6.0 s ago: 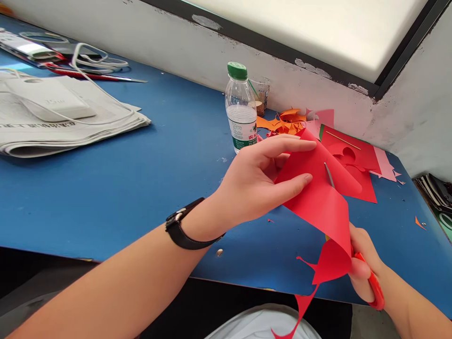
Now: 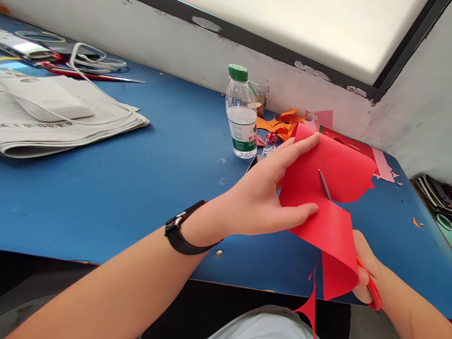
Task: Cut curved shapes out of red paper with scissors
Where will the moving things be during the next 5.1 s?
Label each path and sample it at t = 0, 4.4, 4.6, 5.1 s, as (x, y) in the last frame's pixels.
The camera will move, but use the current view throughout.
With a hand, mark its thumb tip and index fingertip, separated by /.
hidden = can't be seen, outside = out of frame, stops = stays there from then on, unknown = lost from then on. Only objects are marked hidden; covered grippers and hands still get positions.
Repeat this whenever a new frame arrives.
left hand: (315, 217)/(332, 138) (308, 186)/(325, 137) stops

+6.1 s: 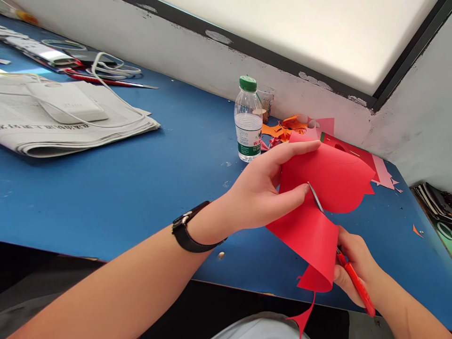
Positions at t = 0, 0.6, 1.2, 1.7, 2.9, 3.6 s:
partly cut red paper sheet: (318, 202) (317, 201) (312, 204) (311, 204) (318, 185) (315, 206)
left hand: (306, 189)/(327, 146) (307, 192)/(328, 150) (305, 193)/(326, 156) (305, 192)/(326, 158) (296, 194)/(323, 178) (305, 188)/(321, 162)
right hand: (328, 276)/(311, 242) (315, 267)/(313, 248) (313, 264)/(313, 250) (313, 264)/(314, 249) (308, 260)/(309, 247) (333, 280)/(312, 245)

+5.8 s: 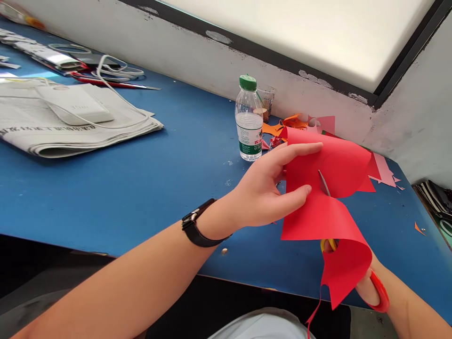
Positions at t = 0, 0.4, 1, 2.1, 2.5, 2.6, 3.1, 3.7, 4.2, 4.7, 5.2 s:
partly cut red paper sheet: (323, 198) (321, 203) (318, 208) (316, 209) (315, 208) stops
red-handled scissors: hidden (349, 248) (342, 249) (341, 250) (339, 249) stops
left hand: (308, 192)/(327, 150) (307, 194)/(332, 153) (306, 198)/(335, 170) (305, 198)/(335, 172) (306, 198)/(334, 171) (306, 199)/(334, 171) (308, 196)/(328, 176) stops

